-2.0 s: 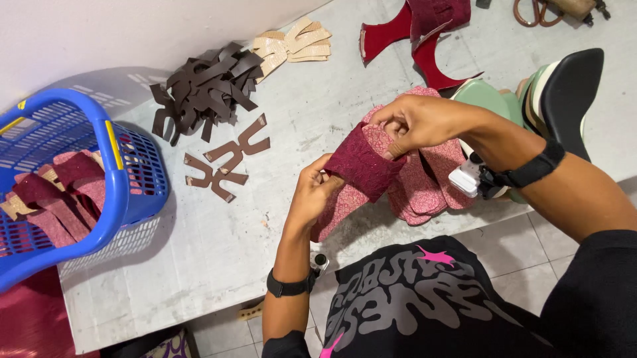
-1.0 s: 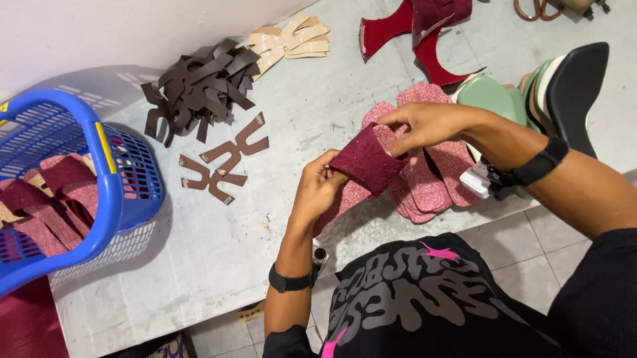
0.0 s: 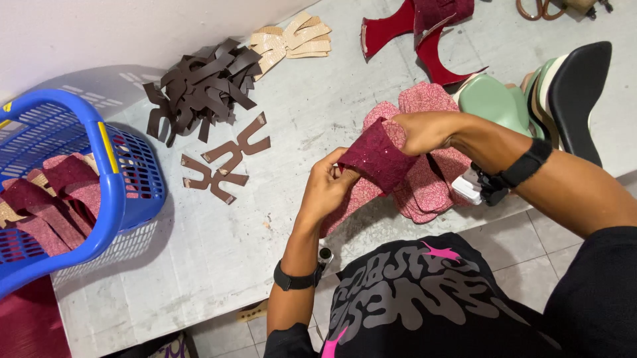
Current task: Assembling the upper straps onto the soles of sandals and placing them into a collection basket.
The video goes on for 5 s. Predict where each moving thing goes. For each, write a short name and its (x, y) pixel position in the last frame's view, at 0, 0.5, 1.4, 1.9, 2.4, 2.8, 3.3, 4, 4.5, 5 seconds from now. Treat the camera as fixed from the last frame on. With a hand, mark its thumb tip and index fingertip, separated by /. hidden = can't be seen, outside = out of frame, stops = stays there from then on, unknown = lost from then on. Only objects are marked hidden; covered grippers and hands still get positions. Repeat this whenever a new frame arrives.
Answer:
pink sandal with wide maroon strap: (366, 173) (371, 182) (373, 183) (368, 182) (369, 182) (372, 183) (367, 184) (373, 183) (363, 201) (268, 219)
left hand: (359, 171)/(363, 159) (365, 178)/(369, 166) (366, 172)/(371, 168) (361, 169)/(367, 164) (378, 192)/(372, 170) (377, 192)/(373, 173) (362, 189)/(367, 180) (358, 188)/(366, 180) (342, 202)/(349, 182) (257, 225)/(261, 203)
right hand: (401, 161)/(385, 151) (389, 151)/(372, 147) (393, 151)/(377, 154) (406, 171)/(390, 168) (407, 170)/(397, 170) (412, 164)/(396, 163) (389, 155)/(382, 154) (384, 145)/(375, 141) (364, 160)/(354, 161) (258, 181)/(258, 187)

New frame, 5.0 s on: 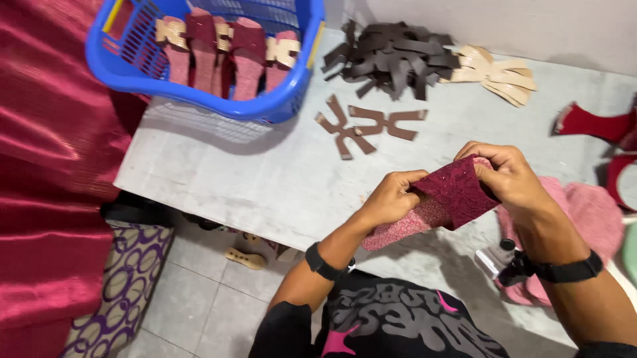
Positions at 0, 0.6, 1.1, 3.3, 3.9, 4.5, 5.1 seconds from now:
pink sandal with wide maroon strap: (438, 205) (310, 124) (309, 133) outside (276, 35) (285, 81) (284, 86)
left hand: (414, 202)/(438, 187) (286, 119)/(291, 98) (283, 117)/(283, 102) outside (248, 33)/(259, 20) (233, 22)/(242, 19) (235, 23)/(244, 19)
right hand: (467, 170)/(459, 174) (318, 138)/(315, 115) (301, 110)/(298, 96) unknown

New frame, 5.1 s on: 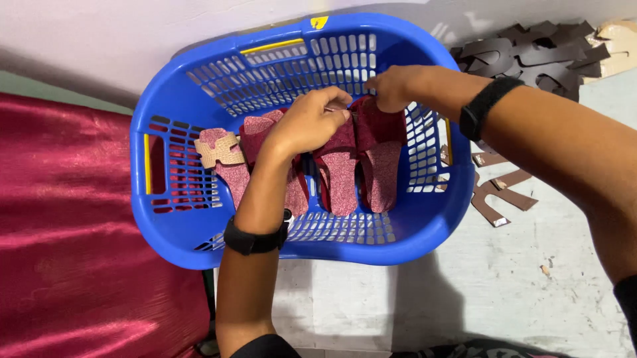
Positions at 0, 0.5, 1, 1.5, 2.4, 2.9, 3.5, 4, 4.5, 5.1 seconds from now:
pink patterned insole: hidden outside outside outside outside (633, 274) (608, 291) (598, 307) (564, 281) (560, 266)
left hand: (346, 115)/(348, 102) (367, 137)/(374, 116) (388, 278)/(400, 265) (612, 328)/(600, 314) outside outside outside outside (577, 256)/(597, 242) (568, 236)/(583, 227)
right hand: (384, 104)/(366, 87) (388, 109)/(375, 102) outside outside outside outside outside outside outside (530, 75)/(517, 50)

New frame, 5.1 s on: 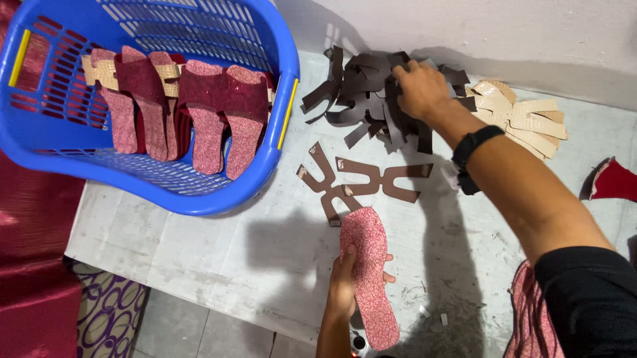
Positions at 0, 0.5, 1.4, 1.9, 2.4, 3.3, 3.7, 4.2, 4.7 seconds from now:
pink patterned insole: (369, 276) (379, 284) (398, 325) (383, 297) (397, 269) (408, 292) (422, 294) (445, 327) (392, 343)
dark brown H-shaped strap: (403, 85) (462, 41) (459, 126) hidden hidden hidden hidden hidden hidden
beige H-shaped strap: (513, 117) (513, 117) (513, 117) (513, 117) (507, 125) (543, 147) (615, 228) (503, 282) (422, 318)
left hand: (349, 245)/(376, 244) (360, 251)/(387, 249) (392, 297)/(411, 290) (377, 272)/(393, 270) (392, 244)/(405, 242) (406, 262)/(419, 258) (405, 270)/(426, 261) (432, 302)/(432, 275) (371, 312)/(393, 301)
right hand: (403, 102)/(399, 74) (496, 45)/(485, 45) (482, 147)/(473, 136) (487, 147)/(484, 140) (499, 137)/(505, 111) (549, 152)/(551, 140) outside (525, 298)/(521, 287) (437, 337)/(447, 327)

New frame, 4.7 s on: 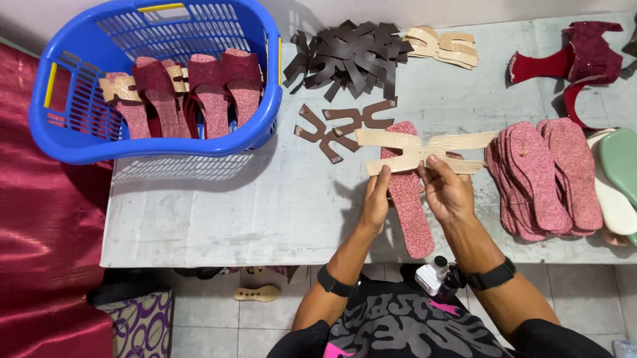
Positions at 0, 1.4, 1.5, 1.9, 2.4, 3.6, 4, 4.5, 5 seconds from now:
pink patterned insole: (407, 191) (389, 223) (390, 224) (399, 232) (412, 245) (403, 243) (402, 240) (390, 235) (388, 207)
beige H-shaped strap: (420, 153) (411, 194) (413, 196) (425, 205) (434, 215) (415, 214) (414, 211) (404, 210) (403, 214)
left hand: (384, 170)/(397, 163) (379, 195)/(398, 198) (380, 196)/(397, 198) (392, 204)/(406, 207) (378, 216)/(377, 215) (393, 204)/(391, 184) (397, 200)/(395, 185) (380, 194)/(380, 184) (378, 190)/(377, 176)
right hand: (434, 157)/(439, 150) (402, 198)/(421, 186) (405, 196)/(420, 183) (426, 203)/(429, 203) (435, 213)/(440, 218) (417, 214)/(427, 217) (416, 210)/(426, 214) (424, 204)/(421, 193) (428, 183)/(433, 165)

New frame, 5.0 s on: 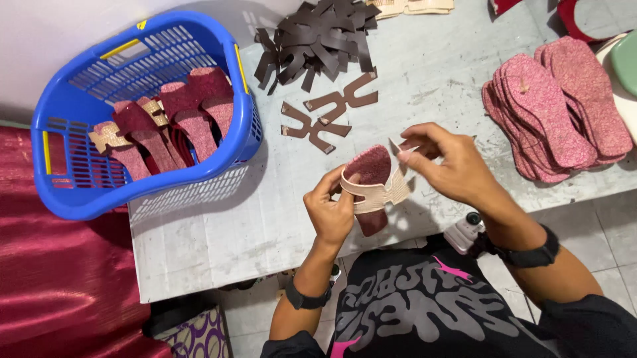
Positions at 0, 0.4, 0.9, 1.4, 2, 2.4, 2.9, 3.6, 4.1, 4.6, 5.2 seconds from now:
pink patterned insole: (369, 191) (369, 186) (369, 191) (370, 207) (375, 215) (373, 216) (364, 219) (367, 220) (383, 201) (415, 201) (458, 189)
beige H-shaped strap: (381, 196) (374, 195) (375, 197) (388, 193) (392, 196) (390, 201) (386, 206) (391, 200) (412, 194) (432, 193) (467, 172)
left hand: (355, 176)/(352, 162) (359, 177)/(355, 166) (359, 175)/(356, 165) (367, 171)/(365, 162) (378, 178)/(380, 171) (378, 180)/(381, 176) (379, 186)/(380, 188) (349, 178)/(366, 178) (378, 203)/(371, 176) (402, 191)/(401, 178) (448, 175)/(446, 169)
right hand: (402, 157)/(405, 137) (400, 160)/(391, 141) (393, 166)/(381, 158) (388, 170)/(384, 167) (389, 172)/(385, 170) (386, 178)/(383, 178) (381, 191)/(381, 189) (397, 185)/(391, 183) (432, 181)/(423, 171) (446, 183)/(437, 178) (480, 158)/(470, 152)

